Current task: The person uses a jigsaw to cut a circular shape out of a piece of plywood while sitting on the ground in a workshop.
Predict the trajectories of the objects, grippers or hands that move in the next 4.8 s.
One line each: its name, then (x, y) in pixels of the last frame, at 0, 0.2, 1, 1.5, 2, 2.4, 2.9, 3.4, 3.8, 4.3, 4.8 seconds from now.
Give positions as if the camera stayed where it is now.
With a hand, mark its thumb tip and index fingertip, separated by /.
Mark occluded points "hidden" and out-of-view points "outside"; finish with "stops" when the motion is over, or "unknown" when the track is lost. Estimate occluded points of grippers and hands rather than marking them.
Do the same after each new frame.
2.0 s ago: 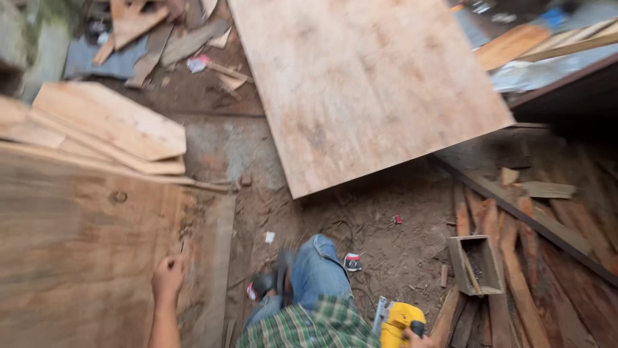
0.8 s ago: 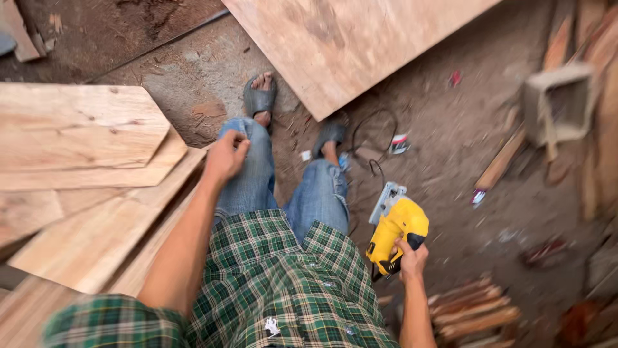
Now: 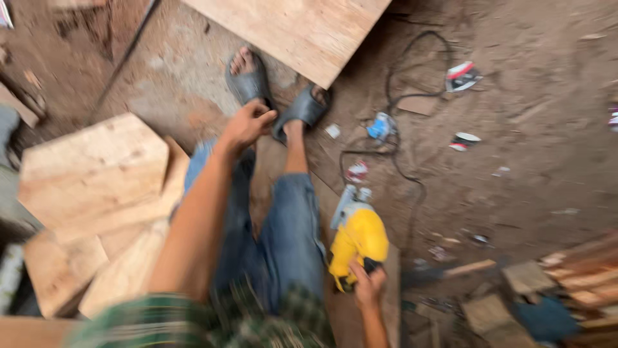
yellow corded jigsaw: (358, 240) (359, 213) (344, 194) (352, 183) (331, 170) (322, 158) (300, 169) (294, 162) stops
large plywood sheet with drawn outlines: (299, 29) (299, 29) (345, 33) outside (316, 5) outside (315, 5) (327, 20) (328, 24) (320, 19) (308, 7)
left hand: (278, 111)/(274, 119) (284, 60)/(281, 76) (262, 57)/(274, 61) (256, 62)/(276, 66) (257, 61)/(277, 65) (258, 61)/(277, 64) (261, 60)/(280, 65) stops
right hand: (354, 263)/(357, 257) (351, 239)/(353, 234) (334, 217)/(336, 213) (337, 209)/(338, 206) (311, 196)/(313, 189) (300, 185)/(303, 176) (278, 189)/(282, 184) (265, 181)/(281, 172) (262, 178)/(279, 168) (262, 178)/(277, 168) (260, 177)/(283, 167)

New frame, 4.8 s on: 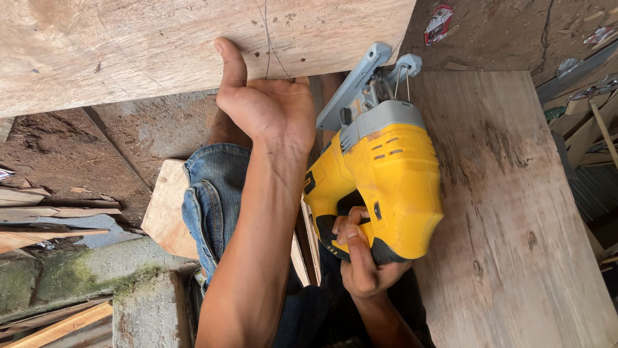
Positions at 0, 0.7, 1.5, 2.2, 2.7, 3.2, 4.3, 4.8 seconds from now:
yellow corded jigsaw: (380, 170) (382, 170) (385, 166) (389, 164) (389, 165) (391, 162) (399, 156) (402, 154)
right hand: (355, 232)/(375, 195) (357, 232)/(386, 193) (360, 233)/(383, 195) (359, 232)/(393, 193) (362, 232)/(385, 196) (364, 226)/(388, 194) (369, 224)/(390, 192) (374, 225)/(390, 194)

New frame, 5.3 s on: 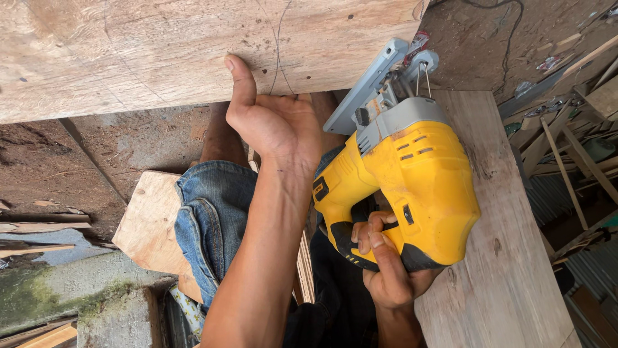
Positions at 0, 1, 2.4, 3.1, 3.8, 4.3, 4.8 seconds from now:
yellow corded jigsaw: (402, 169) (410, 163) (430, 148) (432, 145) (434, 143) (438, 143) (442, 143)
large plywood sheet with drawn outlines: (207, 51) (212, 43) (212, 33) (216, 34) (221, 37) (224, 38) (226, 36)
right hand: (378, 239)/(399, 204) (387, 238)/(417, 191) (408, 230)/(436, 175) (410, 229)/(446, 171) (414, 227)/(442, 174) (416, 229)/(448, 174) (421, 229)/(454, 171)

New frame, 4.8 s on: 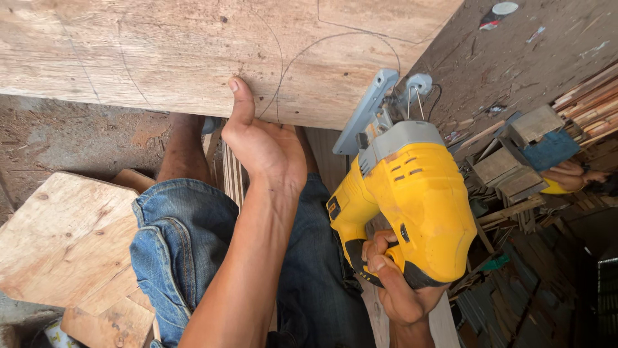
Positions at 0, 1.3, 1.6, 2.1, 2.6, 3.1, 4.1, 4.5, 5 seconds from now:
yellow corded jigsaw: (404, 187) (408, 182) (409, 179) (413, 179) (418, 174) (423, 174) (425, 171) (429, 171) (429, 167)
large plywood sheet with drawn outlines: (232, 56) (239, 59) (241, 57) (247, 61) (259, 61) (263, 62) (283, 51) (294, 53) (305, 55)
left hand: (230, 81)/(247, 64) (230, 81)/(254, 68) (231, 81)/(254, 71) (229, 82)/(259, 67) (230, 81)/(256, 70) (230, 84)/(252, 67) (232, 82)/(248, 69) (232, 83)/(249, 74) (230, 82)/(251, 66)
right hand: (381, 259)/(411, 211) (391, 256)/(415, 208) (393, 254)/(403, 220) (400, 255)/(417, 209) (407, 252)/(426, 202) (415, 252)/(426, 210) (424, 254)/(424, 220) (429, 252)/(428, 221) (434, 250)/(433, 216)

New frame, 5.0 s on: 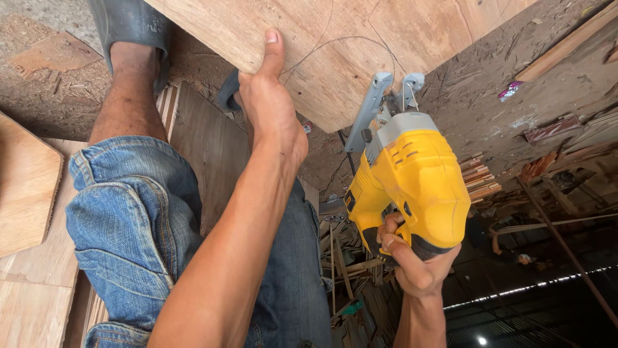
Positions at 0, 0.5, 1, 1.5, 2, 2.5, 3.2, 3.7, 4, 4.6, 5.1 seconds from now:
yellow corded jigsaw: (407, 169) (410, 168) (414, 167) (416, 163) (420, 161) (421, 160) (422, 158) (425, 152) (428, 150) (427, 146) (432, 143)
large plywood sheet with drawn outlines: (338, 46) (340, 44) (346, 42) (351, 38) (358, 34) (370, 29) (391, 17) (390, 11) (399, 5) (377, 5) outside
left hand: (272, 33)/(273, 36) (274, 41)/(263, 38) (272, 39)/(263, 48) (273, 41)/(265, 48) (270, 38)/(264, 41) (272, 41)/(266, 45) (279, 47)/(270, 49) (276, 46)/(265, 49) (278, 47)/(268, 50) (269, 53)/(260, 53) (285, 71)/(272, 62)
right hand: (396, 239)/(401, 210) (399, 238)/(403, 212) (403, 238)/(407, 210) (409, 236)/(410, 209) (416, 236)/(413, 208) (415, 234)/(416, 206) (423, 230)/(421, 207) (429, 227)/(423, 205) (431, 228)/(427, 206) (440, 221)/(434, 202) (444, 218)/(440, 196)

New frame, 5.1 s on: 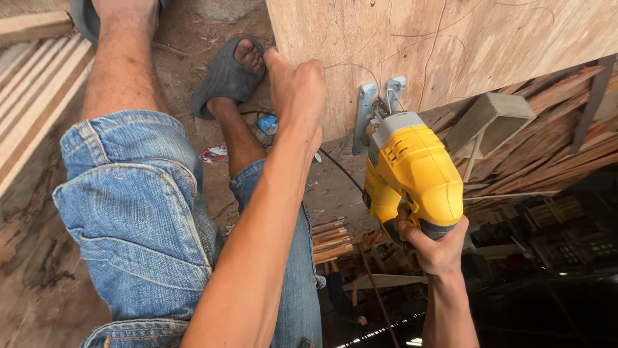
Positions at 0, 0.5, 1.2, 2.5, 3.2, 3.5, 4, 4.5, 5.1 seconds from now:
yellow corded jigsaw: (408, 164) (411, 161) (416, 153) (422, 150) (422, 142) (423, 139) (425, 135) (424, 131) (424, 128)
left hand: (315, 65)/(295, 54) (315, 71)/(292, 51) (310, 73)/(291, 52) (318, 80)/(288, 52) (308, 70)/(288, 51) (312, 77)/(288, 52) (311, 72)/(288, 52) (312, 71)/(289, 50) (311, 65)/(273, 35)
right hand: (405, 225)/(406, 206) (410, 224)/(410, 207) (416, 219)/(419, 199) (425, 214)/(427, 192) (428, 211)/(431, 188) (431, 208)/(434, 187) (436, 205)/(439, 186) (442, 201)/(442, 184) (442, 197)/(443, 183)

